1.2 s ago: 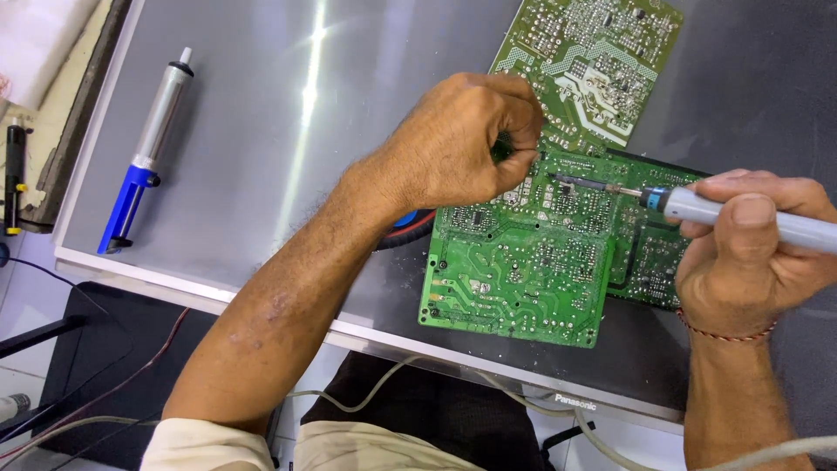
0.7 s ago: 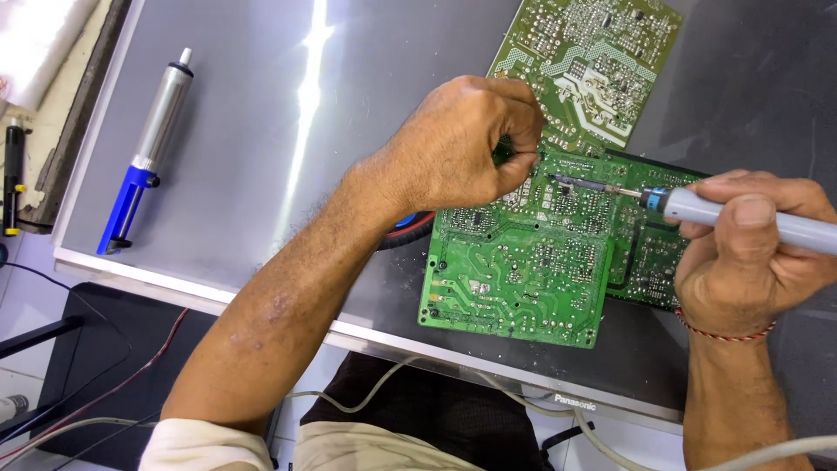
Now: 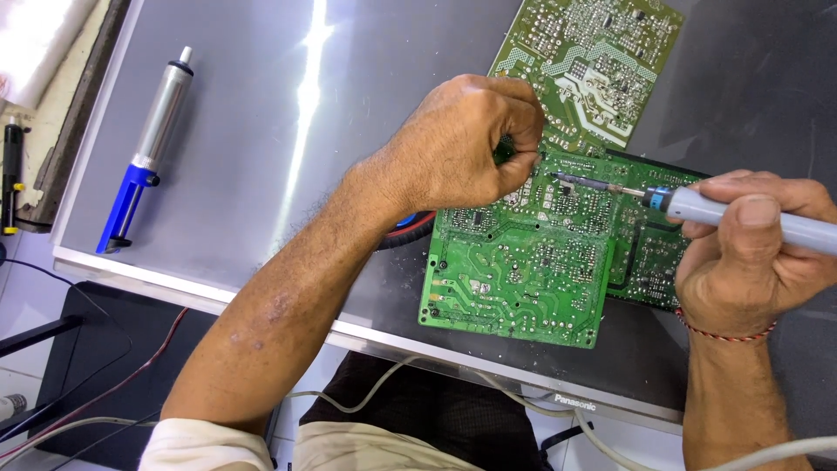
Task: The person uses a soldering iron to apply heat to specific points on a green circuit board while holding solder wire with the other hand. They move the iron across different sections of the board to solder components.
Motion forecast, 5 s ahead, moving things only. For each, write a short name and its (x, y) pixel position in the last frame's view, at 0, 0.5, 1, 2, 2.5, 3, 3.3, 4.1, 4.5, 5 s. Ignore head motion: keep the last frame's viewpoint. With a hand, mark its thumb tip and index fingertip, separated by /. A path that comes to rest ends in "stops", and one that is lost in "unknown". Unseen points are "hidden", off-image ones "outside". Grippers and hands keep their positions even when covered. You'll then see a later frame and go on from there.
gray soldering iron: (696, 207) (696, 206) (697, 206) (696, 205) (695, 205) (696, 205) (696, 205) (732, 208) (728, 208) (739, 181)
thin solder wire: (534, 154) (535, 154) (535, 152) (535, 153) (534, 154) (535, 156) (535, 156) (543, 141) (545, 136) (535, 143)
left hand: (521, 155)/(512, 169) (519, 156)/(516, 169) (519, 154)/(513, 171) (520, 154)/(509, 169) (515, 155)/(510, 170) (516, 158)/(511, 176) (518, 160)/(514, 176) (547, 147)/(538, 150) (550, 141)/(536, 147) (536, 152)/(526, 157)
right hand: (752, 196)/(729, 205) (750, 198)/(725, 204) (753, 197)/(727, 204) (752, 196)/(729, 204) (752, 195)/(728, 204) (750, 196)/(727, 202) (752, 195)/(728, 202) (812, 204)/(758, 206) (811, 198)/(756, 208) (821, 157)/(751, 167)

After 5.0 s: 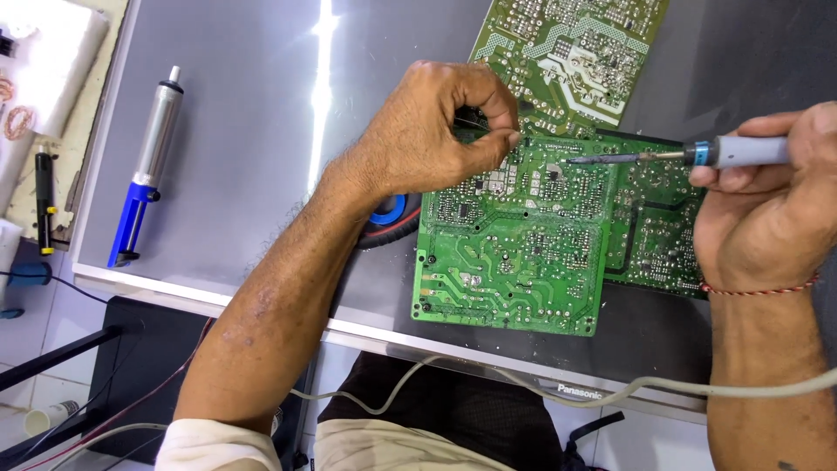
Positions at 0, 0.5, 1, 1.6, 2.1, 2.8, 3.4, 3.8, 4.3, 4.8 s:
gray soldering iron: (735, 152) (713, 154) (706, 153) (709, 155) (703, 155) (725, 153) (706, 156) (703, 156) (704, 156) (716, 154)
thin solder wire: (507, 131) (519, 142) (518, 141) (517, 142) (516, 143) (531, 148) (526, 148) (527, 150) (529, 147) (535, 146)
left hand: (510, 140)/(498, 146) (522, 152)/(514, 157) (520, 152)/(511, 158) (516, 153)/(507, 159) (517, 154)/(506, 159) (529, 160)/(527, 154) (528, 159)/(526, 157) (528, 157)/(526, 155) (532, 158)/(531, 151) (545, 159)/(539, 148)
right hand: (820, 119)/(749, 136) (788, 121)/(740, 141) (778, 119)/(732, 144) (785, 121)/(730, 142) (777, 119)/(726, 147) (813, 120)/(744, 138) (783, 120)/(727, 148) (782, 120)/(727, 144) (779, 121)/(731, 145) (798, 118)/(738, 147)

